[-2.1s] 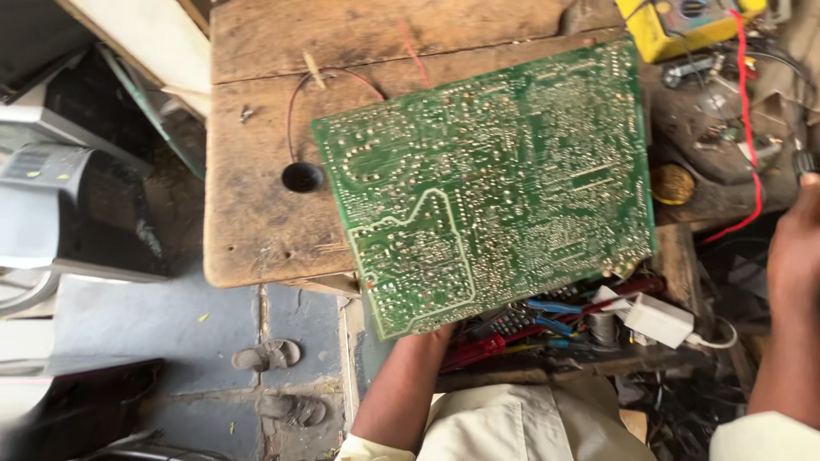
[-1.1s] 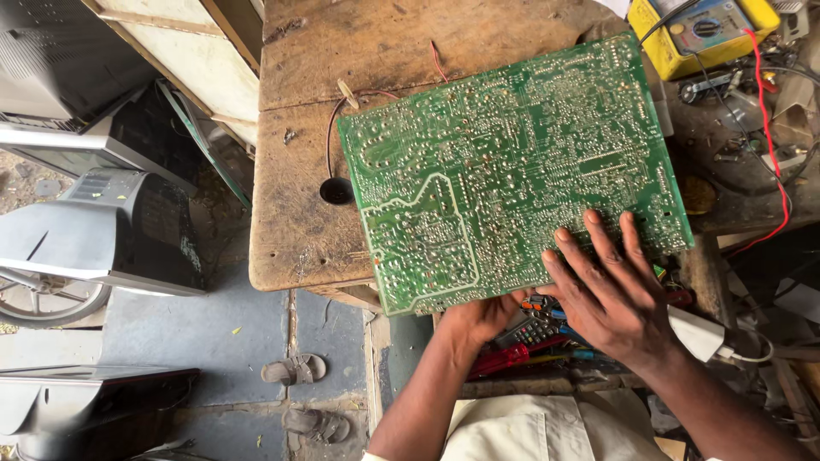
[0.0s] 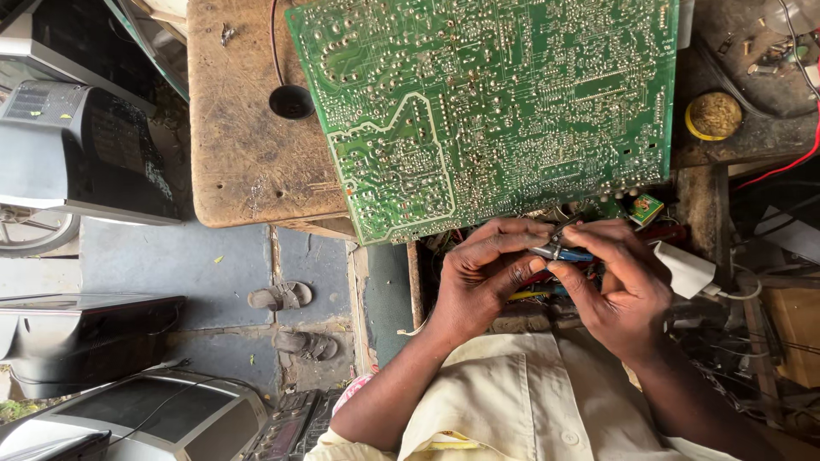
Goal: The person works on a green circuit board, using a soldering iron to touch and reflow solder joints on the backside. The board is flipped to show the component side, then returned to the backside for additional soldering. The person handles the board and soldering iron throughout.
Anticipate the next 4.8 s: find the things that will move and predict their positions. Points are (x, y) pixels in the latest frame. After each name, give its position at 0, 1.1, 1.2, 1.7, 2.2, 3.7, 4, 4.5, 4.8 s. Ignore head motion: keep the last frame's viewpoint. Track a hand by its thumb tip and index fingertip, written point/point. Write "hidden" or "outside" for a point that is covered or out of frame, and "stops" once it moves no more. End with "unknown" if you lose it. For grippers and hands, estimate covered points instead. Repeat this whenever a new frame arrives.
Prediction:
green circuit board: (493, 96) (493, 96) (493, 96) (493, 96) (493, 96) (493, 96) (493, 96) (479, 82) (472, 78)
small cylindrical capacitor: (553, 247) (561, 248) (560, 250) (561, 251) (563, 248) (629, 251) (815, 61) hidden hidden
left hand: (539, 265)/(545, 240) (549, 267)/(550, 228) (548, 266)/(549, 227) (547, 268)/(548, 230) (559, 268)/(550, 222) (553, 276)/(552, 270) (527, 277)/(523, 270) (450, 255)/(443, 254) (426, 254)/(421, 252)
right hand: (558, 261)/(575, 231) (573, 264)/(588, 238) (573, 264)/(587, 240) (572, 269)/(587, 240) (572, 266)/(588, 237) (652, 249)/(647, 234) (805, 77)/outside (792, 126)/outside (685, 192)/(721, 170)

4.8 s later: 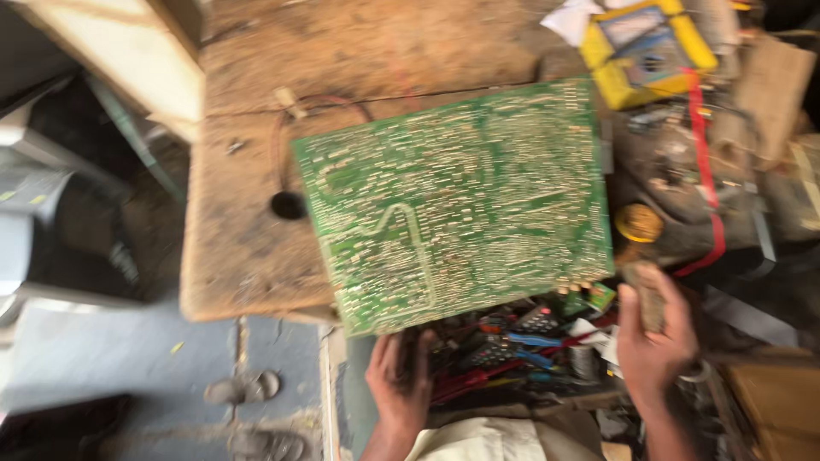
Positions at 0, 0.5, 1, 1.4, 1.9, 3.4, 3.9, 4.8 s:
green circuit board: (461, 205) (451, 214) (455, 226) (476, 237) (484, 116) (462, 63) (464, 54) (473, 59)
left hand: (423, 337)/(418, 336) (389, 338)/(352, 335) (369, 345)/(347, 330) (335, 373)/(302, 337) (263, 165)/(249, 172) (354, 199)/(339, 174) (338, 193)/(330, 172) (346, 194)/(342, 172)
right hand: (626, 285)/(648, 270) (581, 268)/(612, 241) (584, 292)/(608, 261) (670, 302)/(690, 273) (671, 124)/(715, 98) (614, 44)/(632, 32) (604, 42)/(617, 36) (630, 47)/(635, 46)

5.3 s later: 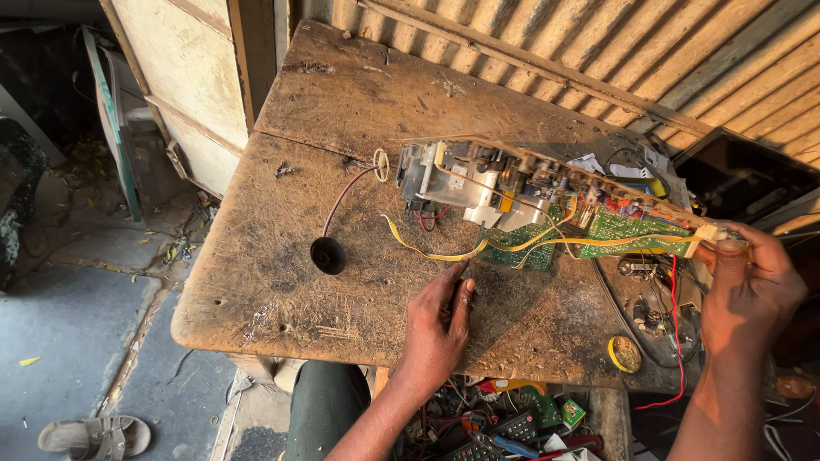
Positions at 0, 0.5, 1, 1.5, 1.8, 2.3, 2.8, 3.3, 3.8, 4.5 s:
green circuit board: (557, 192) (561, 192) (561, 192) (566, 194) (569, 192) (578, 197) (600, 239) (565, 314) (534, 334) (518, 338)
left hand: (470, 285)/(466, 263) (474, 289)/(469, 266) (478, 289)/(472, 263) (481, 292)/(476, 269) (486, 295)/(479, 272) (492, 298)/(487, 275) (509, 316)/(507, 295) (545, 405)/(552, 401) (487, 457)/(486, 445) (476, 441)/(477, 433)
right hand: (726, 240)/(719, 238) (730, 238)/(722, 238) (726, 238)/(722, 233) (725, 238)/(725, 236) (723, 239)/(726, 236) (728, 247)/(737, 243) (748, 305)/(767, 290) (681, 448)/(730, 434) outside outside/(611, 454)

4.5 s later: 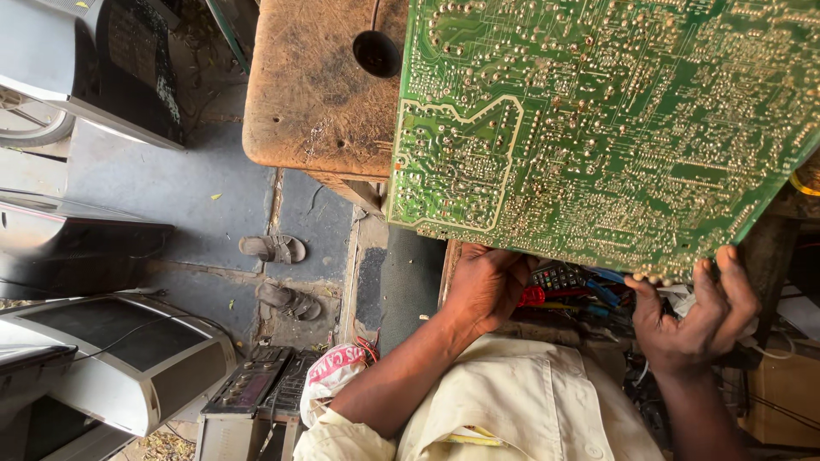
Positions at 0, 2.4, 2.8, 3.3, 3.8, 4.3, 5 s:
soldering iron: hidden hidden (714, 293) (685, 285) (683, 285) (703, 287) (716, 316)
left hand: (524, 243)/(524, 235) (532, 250)/(534, 220) (532, 248)/(535, 218) (531, 249)/(534, 221) stops
right hand: (630, 281)/(702, 266) (800, 318)/(817, 307) (736, 312)/(747, 301) (713, 299)/(721, 291) (702, 307)/(724, 291) (727, 309)/(739, 286) (738, 348)/(746, 321)

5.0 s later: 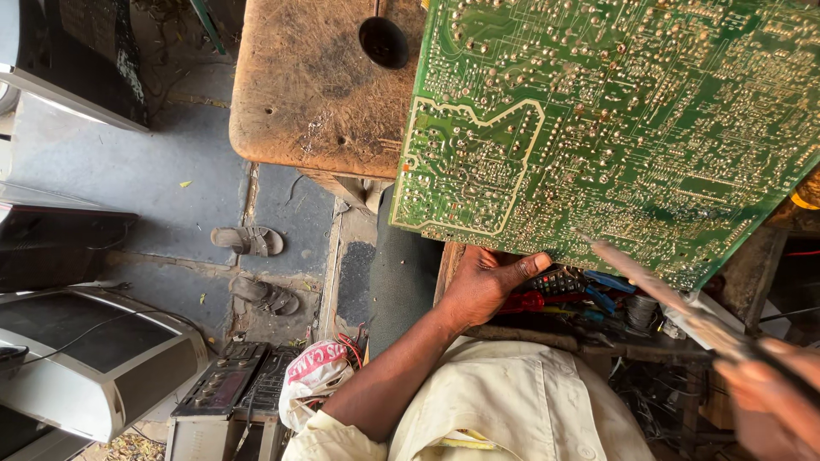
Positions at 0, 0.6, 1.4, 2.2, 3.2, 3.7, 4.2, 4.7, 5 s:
soldering iron: (707, 328) (682, 316) (628, 338) (598, 340) (607, 351) (627, 347) (618, 348) (648, 343) (671, 342)
right hand: (727, 359)/(734, 333) (698, 363)/(716, 353) (664, 409)/(641, 379) (610, 399)/(603, 377) (617, 392)/(611, 378) (638, 394)/(642, 371) (630, 390)/(627, 368) (660, 401)/(662, 367) (675, 390)/(696, 361)

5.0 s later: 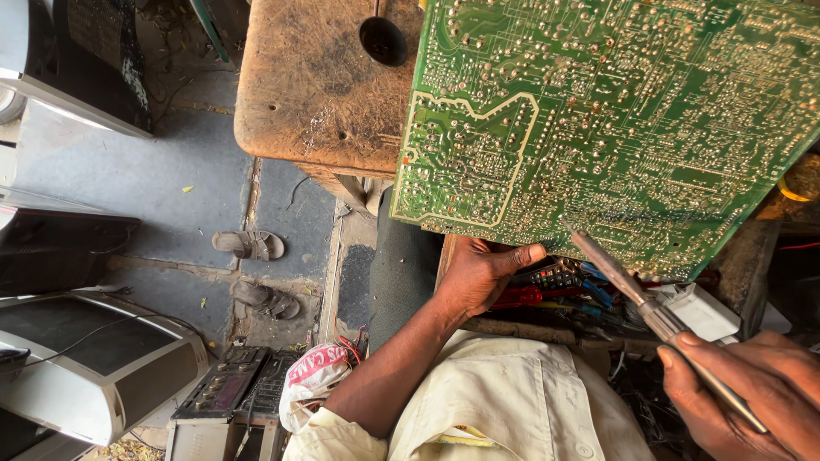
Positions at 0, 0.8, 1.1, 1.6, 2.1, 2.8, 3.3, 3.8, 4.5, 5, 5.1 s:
green circuit board: (602, 128) (597, 128) (597, 128) (597, 128) (603, 128) (605, 126) (606, 128) (604, 126) (605, 127) (579, 124) (565, 130)
soldering iron: (662, 321) (627, 313) (622, 307) (598, 306) (606, 312) (606, 310) (608, 316) (614, 314) (657, 321) outside outside
left hand: (538, 252)/(532, 214) (536, 253)/(530, 219) (536, 254)/(531, 218) (515, 254)/(518, 227) (520, 237)/(524, 233) (521, 242)/(522, 228) (520, 241)/(533, 236) (521, 240)/(525, 228) (518, 231)/(526, 229) (542, 257)/(542, 244) (543, 264)/(545, 253)
right hand: (667, 369)/(687, 337) (646, 365)/(641, 325) (635, 358)/(637, 320) (608, 357)/(606, 332) (621, 369)/(612, 334) (620, 370)/(613, 335) (627, 376)/(618, 340) (629, 356)/(623, 337) (666, 363)/(675, 336) outside outside

